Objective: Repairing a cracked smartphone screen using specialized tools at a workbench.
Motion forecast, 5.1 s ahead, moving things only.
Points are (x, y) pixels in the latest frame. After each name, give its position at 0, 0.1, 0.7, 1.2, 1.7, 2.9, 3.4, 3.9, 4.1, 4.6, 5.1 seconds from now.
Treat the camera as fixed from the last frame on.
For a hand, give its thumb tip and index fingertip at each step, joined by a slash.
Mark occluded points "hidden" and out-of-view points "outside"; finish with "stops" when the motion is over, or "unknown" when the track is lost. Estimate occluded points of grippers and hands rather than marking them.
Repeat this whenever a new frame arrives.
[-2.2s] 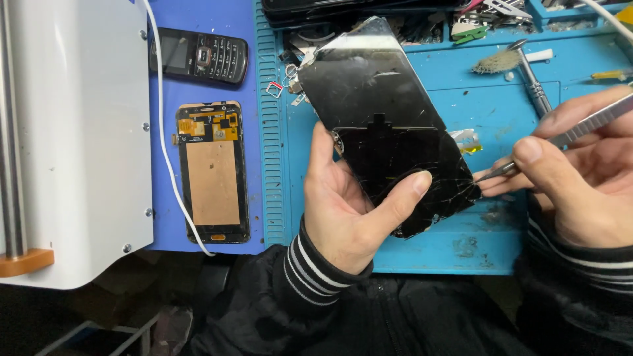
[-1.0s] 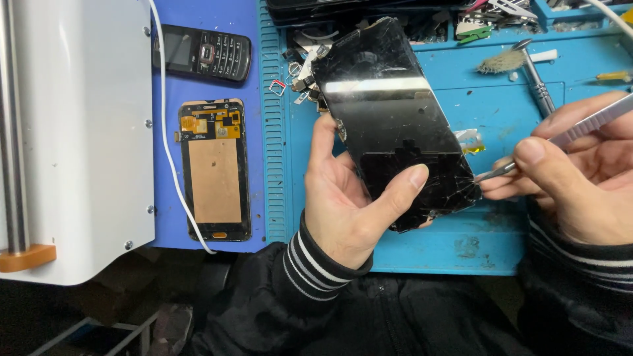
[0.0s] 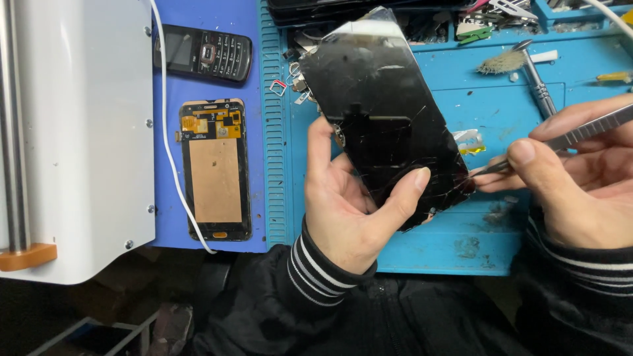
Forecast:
cracked black smartphone screen: (389, 121) (386, 118) (398, 130) (395, 125) (394, 123) (388, 116) (386, 113) (377, 111) (377, 117) (397, 132) (396, 132)
metal tweezers: (566, 140) (566, 140) (561, 130) (565, 132) (566, 133) (568, 135) (568, 135) (565, 139) (564, 137) (566, 131) (574, 172)
left hand: (418, 186)/(359, 104) (418, 187)/(358, 107) (412, 185)/(371, 113) (393, 163)/(365, 107) (396, 164)/(363, 105) (414, 181)/(358, 102) (415, 183)/(356, 106) (420, 189)/(356, 125) (417, 184)/(359, 118) (414, 180)/(375, 117) (410, 178)/(364, 114)
right hand: (523, 141)/(547, 120) (520, 143)/(545, 121) (522, 147)/(534, 127) (519, 137)/(529, 128) (530, 136)/(543, 116) (529, 138)/(544, 119) (532, 136)/(548, 119) (510, 141)/(537, 125) (514, 142)/(535, 122) (519, 144)/(534, 125) (521, 167)/(536, 158)

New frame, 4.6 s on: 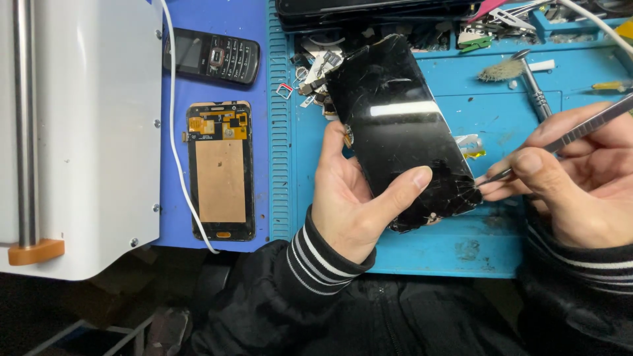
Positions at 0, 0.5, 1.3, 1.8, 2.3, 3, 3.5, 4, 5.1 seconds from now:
cracked black smartphone screen: (404, 134) (403, 135) (390, 127) (397, 127) (401, 130) (389, 114) stops
metal tweezers: (570, 137) (577, 178) (571, 162) (573, 161) (576, 184) (589, 190) (573, 213) stops
left hand: (419, 182)/(382, 119) (416, 180)/(371, 115) (412, 176)/(361, 110) (413, 176)/(367, 98) (408, 173)/(347, 83) (405, 168)/(323, 81) (405, 169)/(331, 81) (404, 169)/(326, 85) (405, 170)/(322, 87)
right hand: (523, 149)/(538, 130) (525, 172)/(540, 163) (530, 151)/(523, 157) (529, 160)/(541, 144) (522, 176)/(543, 167) (547, 174)/(573, 161) (510, 180)/(520, 181) (505, 196)/(523, 185) (511, 181)/(541, 181)

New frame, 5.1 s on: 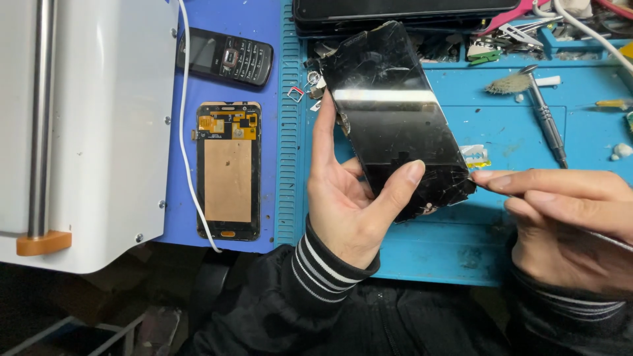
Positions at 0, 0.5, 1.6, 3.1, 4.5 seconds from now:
metal tweezers: (572, 225) (562, 268) (563, 180) (578, 165) (583, 193)
right hand: (514, 192)/(543, 193) (493, 203)/(503, 193) (470, 166)/(490, 166) (548, 158)/(556, 149) (519, 166)/(533, 165)

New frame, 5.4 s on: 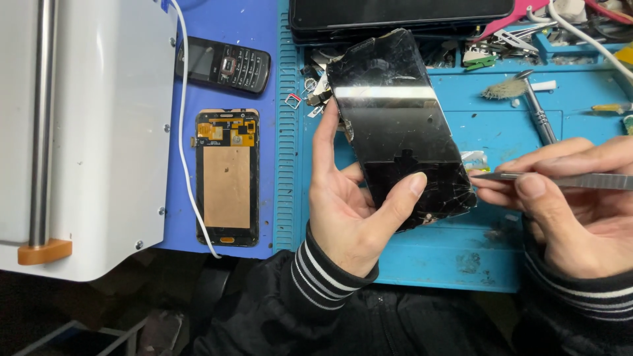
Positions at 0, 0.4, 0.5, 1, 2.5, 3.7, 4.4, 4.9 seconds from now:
cracked black smartphone screen: (402, 131) (401, 126) (406, 135) (408, 141) (401, 132) (400, 131) (397, 133) (388, 139)
metal tweezers: (574, 180) (583, 181) (582, 186) (588, 165) (595, 161) (575, 164) (574, 168) (570, 178)
left hand: (414, 186)/(337, 98) (414, 189)/(336, 95) (415, 192)/(336, 97) (422, 188)/(361, 108) (417, 183)/(364, 110) (416, 186)/(366, 113) (417, 189)/(371, 114) (419, 191)/(378, 108)
right hand: (530, 172)/(542, 158) (531, 182)/(558, 164) (527, 188)/(551, 177) (523, 174)/(526, 164) (527, 165)/(549, 159) (524, 166)/(530, 164) (514, 163)/(535, 167) (504, 168)/(536, 170)

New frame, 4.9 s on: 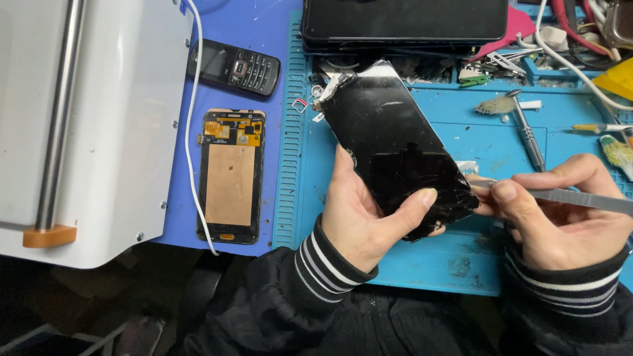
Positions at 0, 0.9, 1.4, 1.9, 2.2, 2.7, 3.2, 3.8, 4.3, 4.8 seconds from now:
cracked black smartphone screen: (399, 151) (397, 151) (386, 144) (393, 142) (409, 149) (409, 158) (388, 146) (370, 143) stops
metal tweezers: (567, 197) (562, 208) (548, 231) (574, 199) (582, 214) (548, 224) (571, 225) (465, 208) (501, 215) (524, 222)
left hand: (427, 203)/(390, 121) (424, 197)/(389, 123) (418, 189)/(376, 119) (424, 190)/(381, 116) (434, 199)/(390, 118) (438, 203)/(390, 129) (422, 185)/(368, 104) (407, 176)/(360, 101) (412, 180)/(363, 100) (414, 179)/(359, 95)
right hand: (505, 184)/(535, 187) (491, 192)/(517, 189) (474, 211)/(483, 201) (531, 172)/(556, 166) (553, 181)/(521, 164) (474, 196)/(487, 183) (489, 189)/(516, 171) (438, 194)/(455, 195) (461, 200)/(479, 190) (473, 197)/(502, 222)

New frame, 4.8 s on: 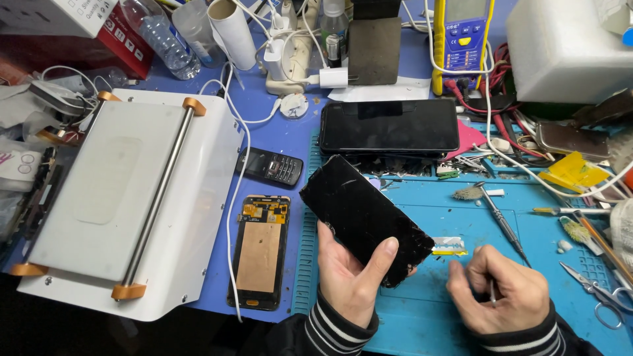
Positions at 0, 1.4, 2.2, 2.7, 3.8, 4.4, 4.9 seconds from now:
cracked black smartphone screen: (366, 221) (369, 222) (377, 225) (393, 234) (393, 231) (395, 229) (399, 234)
metal tweezers: (493, 288) (457, 271) (563, 289) (542, 247) (522, 252) stops
left hand: (394, 247)/(354, 192) (394, 248)/(358, 191) (404, 254)/(372, 197) (410, 266)/(390, 214) (413, 267)/(389, 212) (414, 269)/(387, 211) (417, 272)/(390, 215)
right hand: (451, 269)/(475, 288) (442, 281)/(434, 253) (542, 273)/(485, 257) (525, 245)/(531, 231) (508, 244)/(512, 237) (510, 246)/(512, 235) (504, 254)/(508, 247)

